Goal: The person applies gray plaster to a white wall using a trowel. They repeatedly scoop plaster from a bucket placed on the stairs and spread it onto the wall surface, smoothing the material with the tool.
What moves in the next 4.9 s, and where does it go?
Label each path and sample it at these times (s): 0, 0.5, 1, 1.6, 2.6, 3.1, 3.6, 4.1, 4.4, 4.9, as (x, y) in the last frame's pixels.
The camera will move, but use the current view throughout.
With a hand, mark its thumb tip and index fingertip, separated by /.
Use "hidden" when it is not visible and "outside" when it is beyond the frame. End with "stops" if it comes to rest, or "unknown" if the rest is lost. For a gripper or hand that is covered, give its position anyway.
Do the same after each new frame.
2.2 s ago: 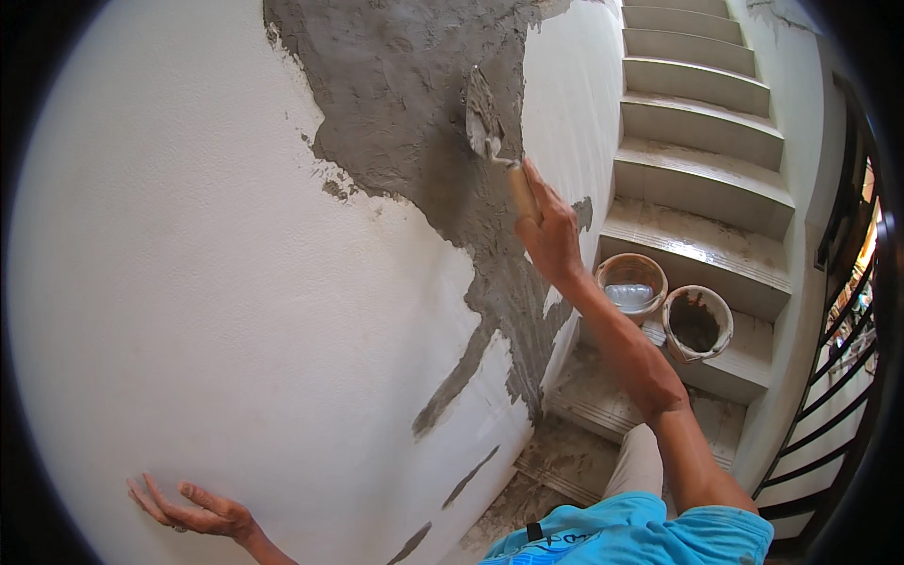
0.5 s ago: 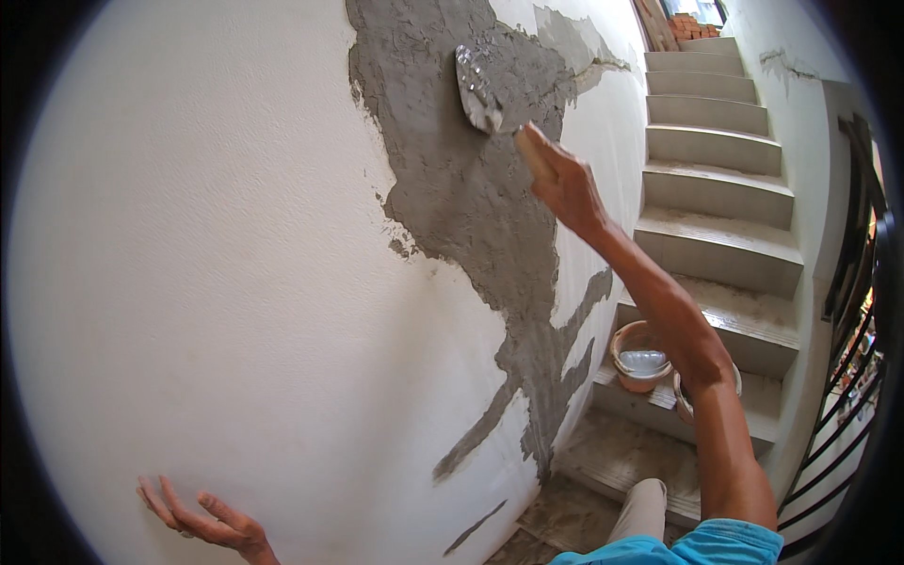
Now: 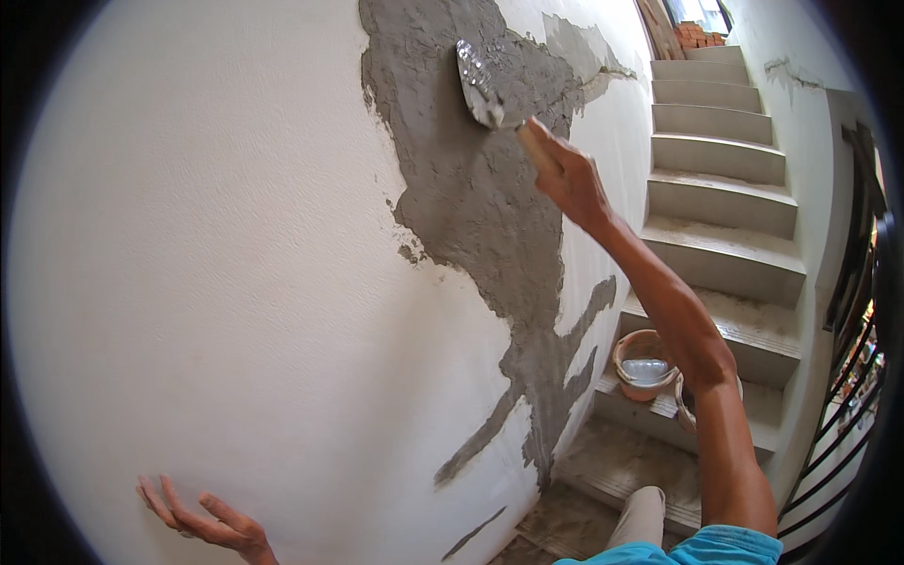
metal trowel with wooden handle: (486, 102) (492, 79) (461, 97) (461, 138) (444, 124) (488, 267) (535, 392) (563, 497) (565, 502) (578, 486)
left hand: (196, 493)/(157, 471) (195, 493)/(156, 473) (198, 494)/(159, 472) (195, 498)/(155, 476) (193, 492)/(156, 471) (194, 491)/(155, 468) (196, 492)/(156, 470) (287, 427)/(248, 390) (347, 362)/(326, 313) (351, 279)/(324, 224)
right hand: (546, 170)/(539, 113) (542, 147)/(534, 92) (531, 167)/(514, 107) (539, 207)/(516, 150) (527, 205)/(506, 145) (550, 343)/(541, 292) (574, 447)/(573, 409) (584, 531)/(577, 510) (586, 532)/(579, 516) (597, 526)/(593, 505)

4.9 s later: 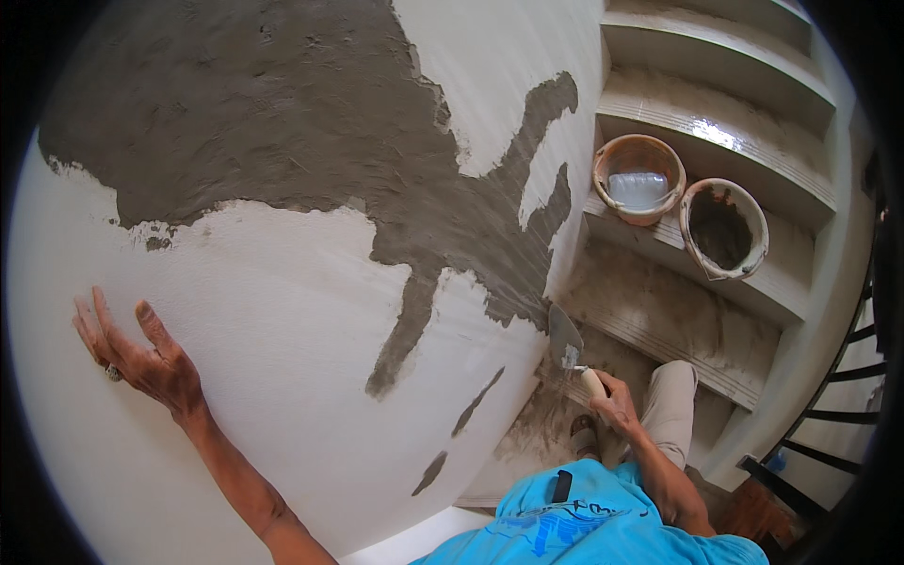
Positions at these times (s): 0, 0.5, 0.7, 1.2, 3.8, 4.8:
metal trowel with wooden handle: (568, 350) (466, 179) (422, 162) (406, 134) (709, 254) (712, 251)
left hand: (142, 303)/(100, 284) (116, 353)/(75, 337) (115, 379)/(76, 365) (117, 383)/(77, 370) unknown
right hand: (592, 403)/(589, 372) (524, 260)/(517, 205) (494, 236)/(475, 186) (479, 216)/(459, 163) (733, 250)/(733, 254) (747, 282)/(738, 275)

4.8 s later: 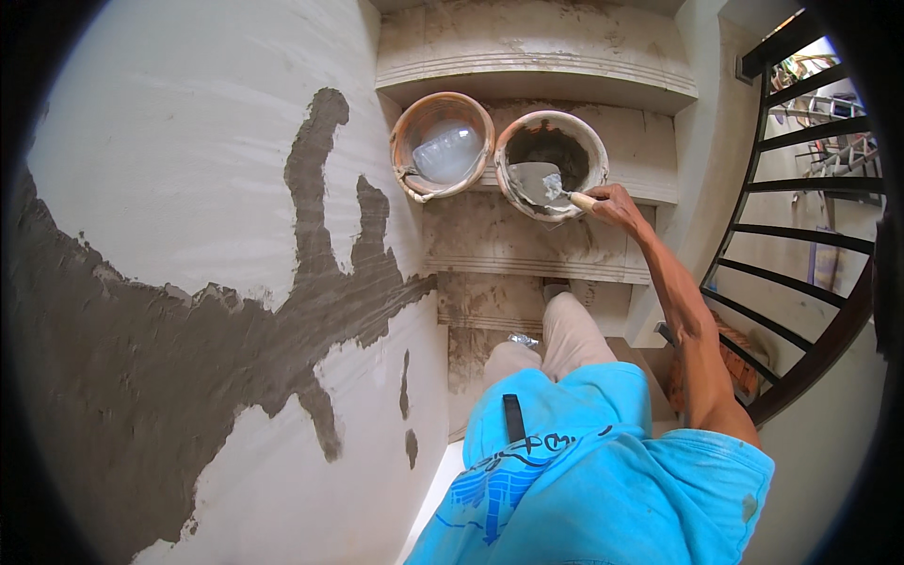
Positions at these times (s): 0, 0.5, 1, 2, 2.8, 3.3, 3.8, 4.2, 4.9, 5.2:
metal trowel with wooden handle: (545, 188) (507, 223) (281, 340) (179, 359) (230, 377) (211, 346) (194, 342) (223, 344) (190, 309) (231, 359)
right hand: (593, 209)/(582, 199) (565, 260)/(545, 248) (384, 407)/(346, 350) (289, 377)/(225, 385) (314, 359)/(260, 369) (294, 341)/(245, 348) (289, 342)/(233, 347) (306, 344)/(252, 346) (286, 331)/(229, 323) (306, 341)/(255, 346)

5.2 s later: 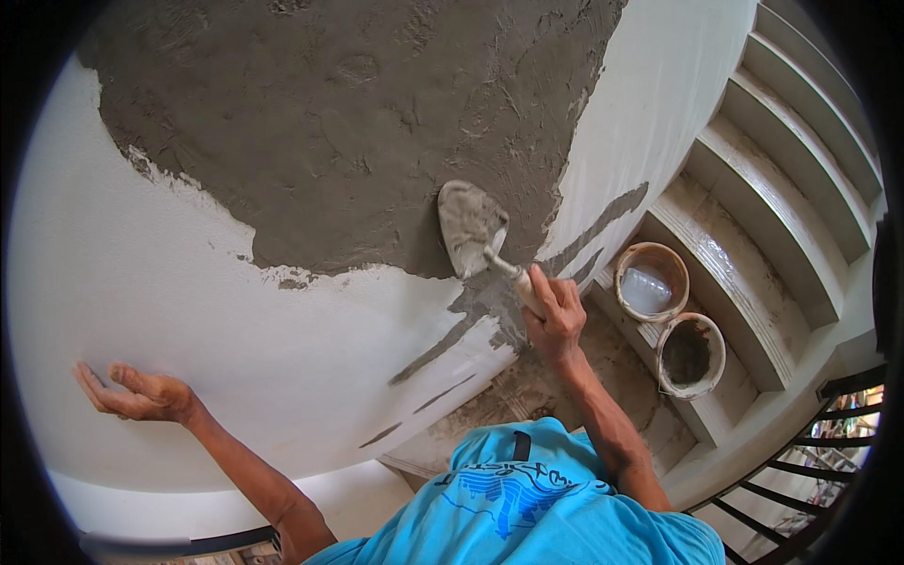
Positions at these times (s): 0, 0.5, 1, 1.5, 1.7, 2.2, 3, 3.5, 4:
metal trowel with wooden handle: (479, 240) (454, 234) (459, 136) (460, 142) (449, 199) (510, 156) (468, 199) (458, 216) (398, 107)
right hand: (538, 298)/(538, 262) (531, 293)/(522, 260) (530, 246)/(530, 194) (530, 253)/(530, 201) (529, 276)/(521, 236) (557, 253)/(560, 209) (548, 270)/(542, 228) (556, 263)/(544, 225) (513, 206)/(492, 160)

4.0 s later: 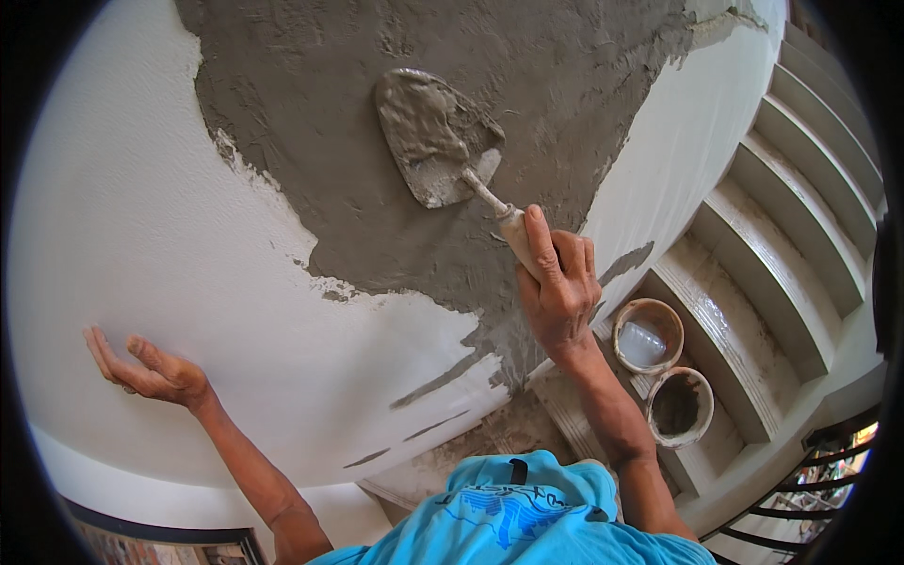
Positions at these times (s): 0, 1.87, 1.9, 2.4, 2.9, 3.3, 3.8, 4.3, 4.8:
metal trowel with wooden handle: (448, 153) (443, 79) (439, 78) (480, 114) (472, 182) (461, 246) (443, 222) (521, 131) (541, 127)
right hand: (533, 255)/(525, 213) (547, 210)/(536, 148) (547, 209)/(534, 147) (565, 242)/(563, 180) (559, 278)/(551, 230) (558, 296)/(541, 264) (553, 286)/(531, 251) (588, 241)/(586, 190) (599, 240)/(599, 187)

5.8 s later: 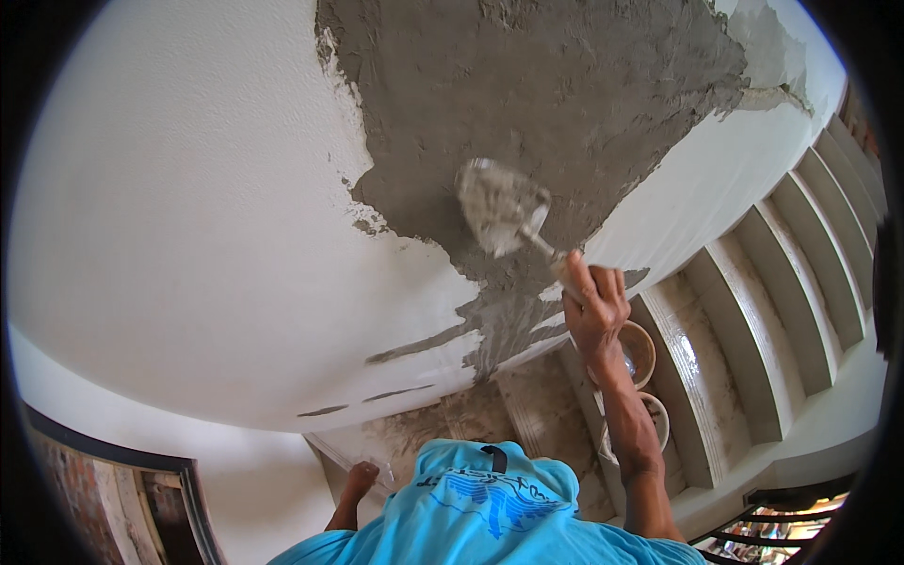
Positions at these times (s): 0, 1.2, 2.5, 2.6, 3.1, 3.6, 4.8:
metal trowel with wooden handle: (510, 216) (535, 265) (502, 277) (504, 282) (518, 289) (516, 302) (632, 438)
left hand: (374, 468)/(374, 471) (374, 462)/(374, 464) (377, 470)/(376, 473) (376, 473)/(375, 477) (377, 467)/(376, 471) (377, 466)/(377, 469) (109, 184)/(93, 164)
right hand: (572, 283)/(567, 251) (587, 308)/(583, 282) (574, 316)/(556, 291) (576, 320)/(560, 297) (587, 327)/(572, 304) (585, 335)/(569, 312) (620, 483)/(628, 475)

